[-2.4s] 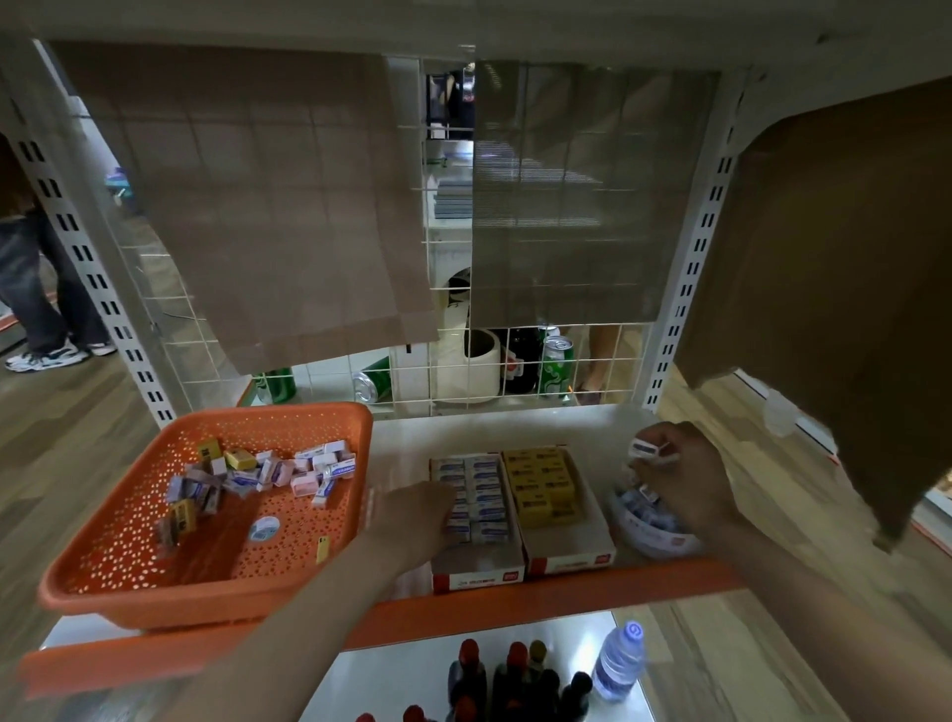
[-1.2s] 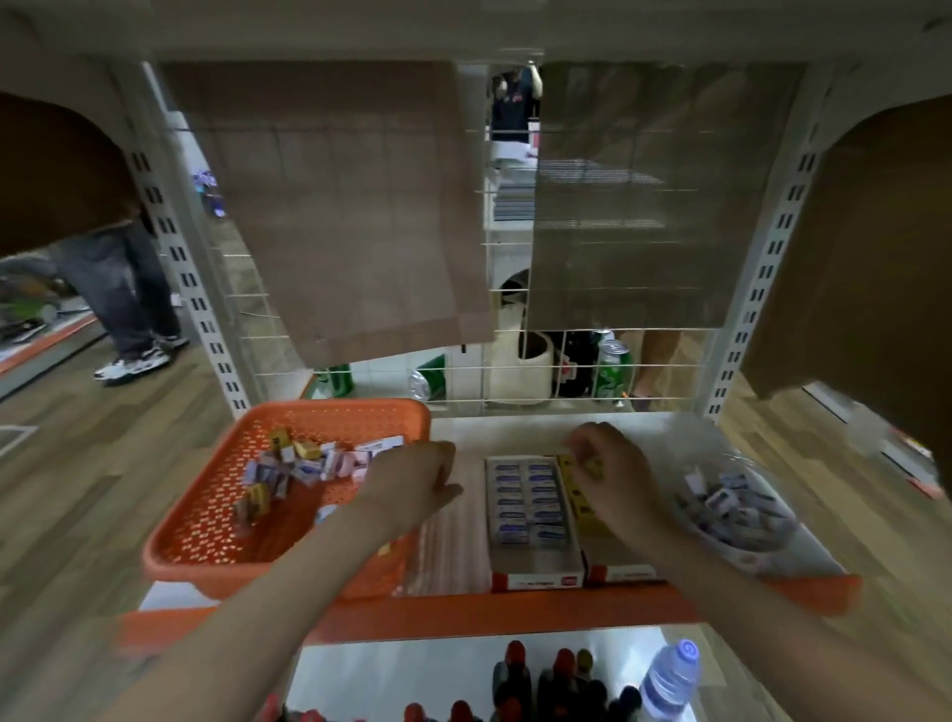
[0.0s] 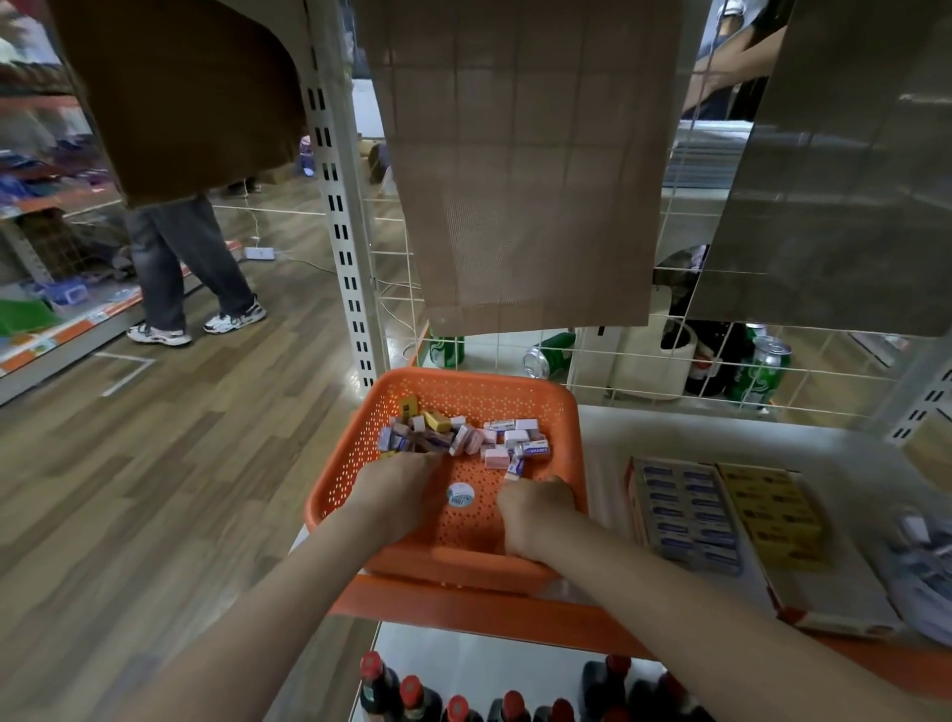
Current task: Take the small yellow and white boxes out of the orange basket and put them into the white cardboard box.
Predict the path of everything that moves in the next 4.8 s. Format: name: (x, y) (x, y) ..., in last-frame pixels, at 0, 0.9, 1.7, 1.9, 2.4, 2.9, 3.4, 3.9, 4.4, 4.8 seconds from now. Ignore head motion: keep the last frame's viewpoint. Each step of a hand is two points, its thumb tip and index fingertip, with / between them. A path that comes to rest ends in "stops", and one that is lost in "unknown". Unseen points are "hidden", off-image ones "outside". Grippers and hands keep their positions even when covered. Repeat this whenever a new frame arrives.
small yellow eraser box: hidden (515, 466) (598, 443) (594, 444) (647, 458) (799, 519) (818, 548) (804, 545) stops
pink and white eraser box: hidden hidden hidden hidden (537, 433) (686, 473) (693, 494) (687, 501) (687, 500) (695, 505)
left hand: (441, 475)/(439, 464) (447, 471)/(449, 457) (492, 447)/(497, 443) (498, 450)/(500, 446) (544, 435)/(552, 417) (687, 479)/(701, 456) (699, 501)/(712, 474) (693, 502)/(707, 478) (688, 505)/(709, 452) (690, 509)/(718, 452)
right hand: (500, 517)/(503, 492) (512, 477)/(499, 445) (586, 455)/(592, 423) (585, 457)/(587, 428) (637, 466)/(613, 446) (801, 523)/(769, 491) (811, 562)/(803, 543) (814, 544)/(794, 529) (815, 529)/(803, 521) (817, 547)/(798, 530)

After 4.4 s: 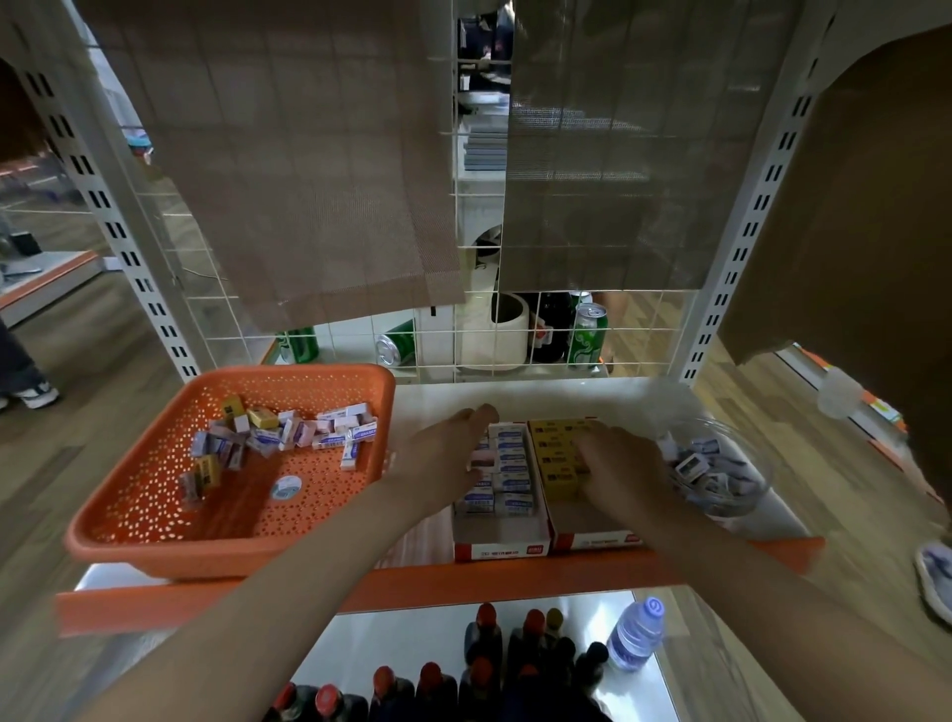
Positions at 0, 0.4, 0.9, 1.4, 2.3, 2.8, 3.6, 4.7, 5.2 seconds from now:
pink and white eraser box: (480, 457) (484, 460) (513, 462) (721, 425) hidden hidden hidden hidden hidden
blue and white eraser box: (364, 432) (364, 432) (364, 432) (364, 432) (364, 432) (364, 432) (362, 399) (469, 416) (518, 473)
blue and white eraser box: (350, 453) (350, 453) (350, 453) (350, 453) (350, 453) (350, 453) (350, 453) (330, 412) (440, 431)
left hand: (481, 461)/(497, 411) (481, 464)/(501, 409) (516, 462)/(526, 376) (480, 465)/(498, 401) (303, 441)/(316, 420) (287, 449)/(299, 417) (303, 441)/(341, 413) (336, 415)/(341, 393) (439, 434)/(439, 422)
right hand: (591, 464)/(580, 459) (599, 479)/(587, 468) (514, 477)/(516, 452) (710, 425)/(720, 415) (393, 409)/(390, 396) (359, 407)/(354, 412) (375, 383)/(361, 385) (469, 409)/(464, 395) (518, 471)/(521, 462)

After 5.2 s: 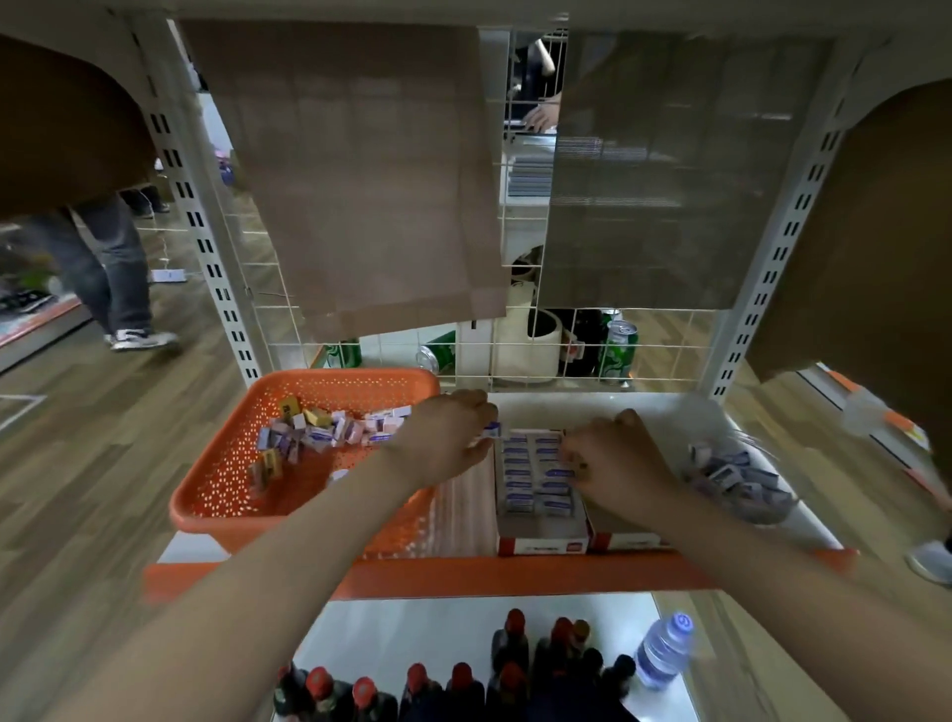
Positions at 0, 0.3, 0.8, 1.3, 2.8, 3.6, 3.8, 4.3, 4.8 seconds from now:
blue and white eraser box: (559, 473) (562, 500) (559, 491) (559, 502) hidden hidden hidden hidden hidden
blue and white eraser box: (489, 430) (514, 462) (515, 475) (519, 468) hidden (516, 515) (516, 515) hidden hidden
left hand: (489, 433)/(488, 423) (521, 459)/(526, 439) (521, 476)/(526, 452) (528, 466)/(524, 440) (514, 526)/(514, 502) (502, 463)/(502, 450) (475, 436)/(477, 421) (330, 427)/(333, 423) (333, 413)/(337, 415)
right hand: (559, 472)/(562, 463) (559, 504)/(565, 490) (549, 490)/(543, 463) (537, 463)/(550, 446) (507, 512)/(497, 509) (513, 449)/(511, 446) (482, 411)/(472, 400) (400, 402)/(384, 400) (383, 414)/(378, 413)

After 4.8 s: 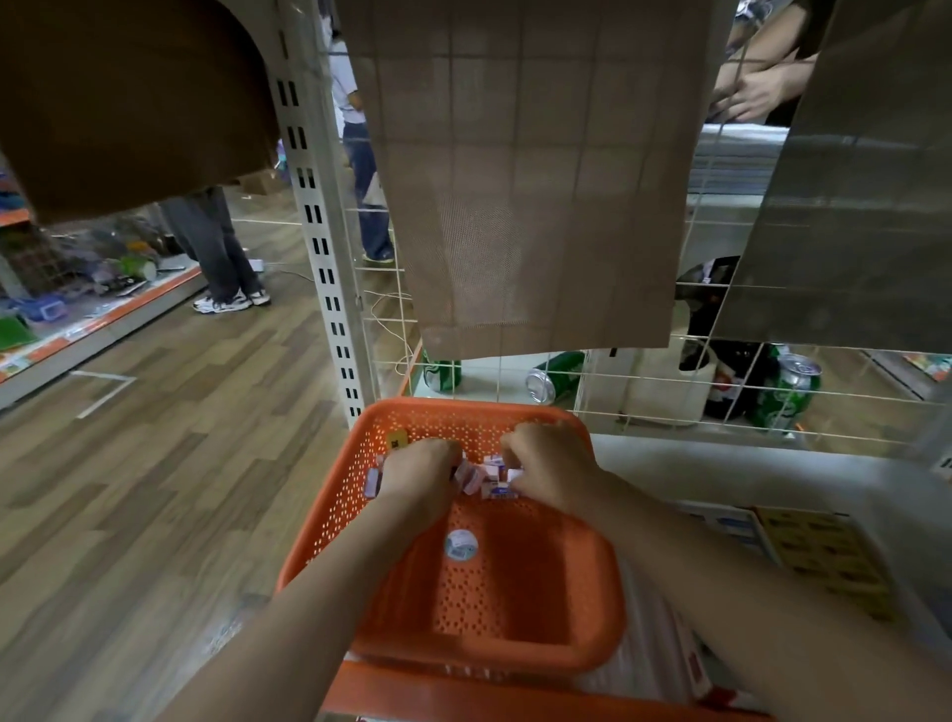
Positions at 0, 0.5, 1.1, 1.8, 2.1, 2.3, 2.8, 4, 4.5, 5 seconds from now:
white eraser box with dark label: (515, 476) (524, 466) (634, 466) outside outside outside hidden hidden hidden hidden
blue and white eraser box: hidden hidden (561, 484) (832, 571) (873, 589) (878, 588) (865, 593) (733, 652) (746, 663) hidden
left hand: (455, 459)/(457, 460) (473, 486)/(478, 465) (562, 479)/(559, 452) (824, 563)/(813, 522) (866, 579)/(859, 538) (870, 578)/(860, 543) (863, 587)/(843, 541) (739, 711)/(714, 598) (743, 679)/(731, 576) (515, 482)/(523, 451)
right hand: (514, 464)/(507, 463) (517, 480)/(514, 460) (609, 491)/(619, 465) outside outside outside (861, 621)/(851, 571) (719, 630)/(714, 617) (733, 616)/(746, 619) (579, 483)/(569, 465)

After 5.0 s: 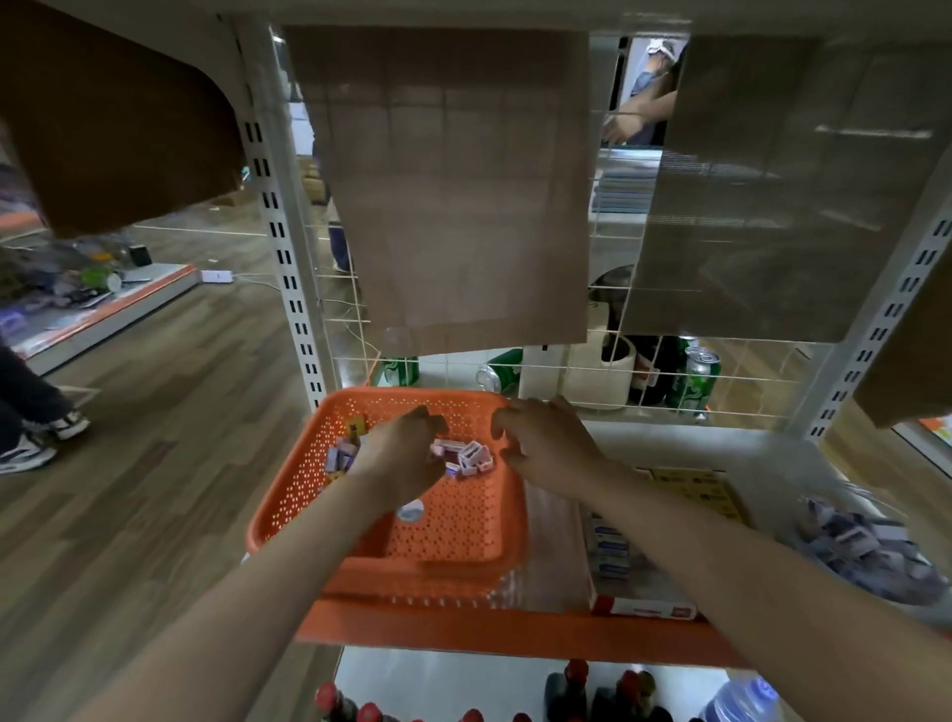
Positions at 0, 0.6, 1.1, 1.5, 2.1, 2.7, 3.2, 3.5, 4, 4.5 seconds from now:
white eraser box with dark label: hidden hidden (468, 437) (474, 435) (573, 454) (831, 513) (925, 536) hidden hidden hidden
blue and white eraser box: hidden hidden hidden hidden (526, 449) (717, 510) (763, 536) (756, 532) (689, 519) (652, 561)
left hand: (446, 446)/(455, 423) (410, 443)/(410, 420) (422, 437)/(428, 429) (410, 427)/(430, 424) (533, 445)/(516, 435) (697, 492)/(680, 466) (741, 518)/(731, 478) (735, 519)/(723, 485) (660, 511)/(645, 470) (628, 597)/(593, 509)
right hand: (498, 446)/(492, 432) (464, 447)/(455, 442) (466, 446)/(461, 427) (475, 443)/(466, 429) (564, 457)/(559, 440) (812, 515)/(821, 512) (911, 551)/(896, 513) (781, 538)/(761, 492) (670, 524)/(671, 510) (643, 561)/(636, 540)

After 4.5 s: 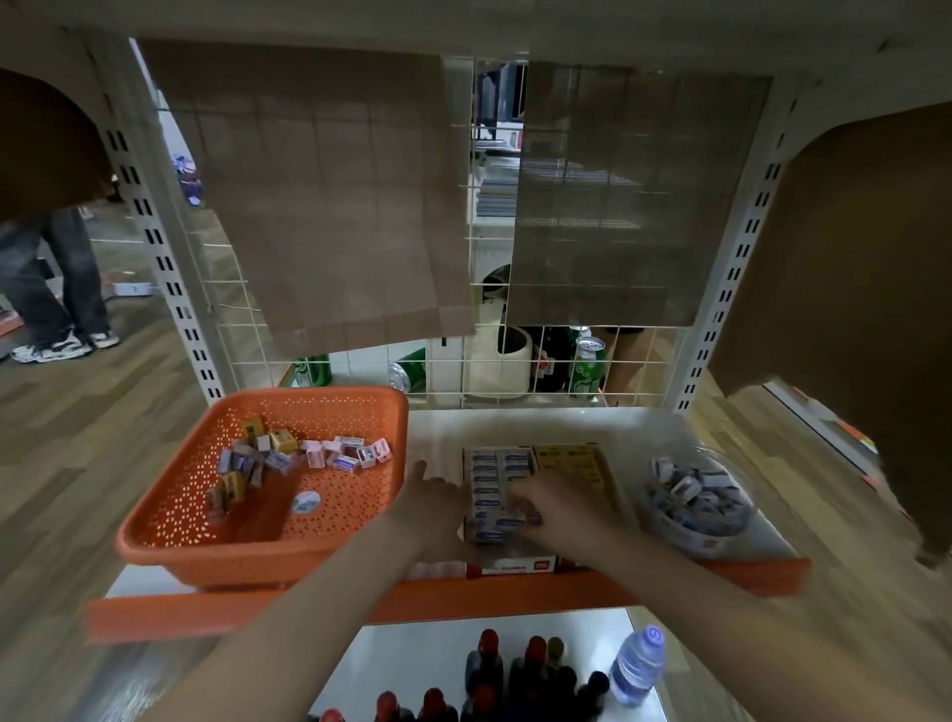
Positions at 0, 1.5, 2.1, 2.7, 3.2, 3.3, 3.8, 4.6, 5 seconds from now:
blue and white eraser box: (509, 521) hidden hidden hidden hidden hidden (528, 530) hidden hidden
small white eraser box: hidden hidden hidden hidden (357, 460) (369, 457) (535, 463) (713, 469) hidden
left hand: (496, 557)/(475, 485) (292, 457)/(301, 453) (306, 444)/(307, 439) (321, 449)/(322, 440) (307, 459)/(316, 445) (323, 453)/(329, 439) (458, 457)/(472, 433) (537, 479)/(560, 452) (575, 472)/(590, 430)
right hand: (510, 524)/(506, 507) (363, 440)/(360, 433) (358, 448)/(349, 442) (346, 449)/(346, 435) (355, 456)/(345, 447) (374, 460)/(358, 447) (537, 463)/(527, 453) (726, 481)/(706, 455) (658, 481)/(646, 448)

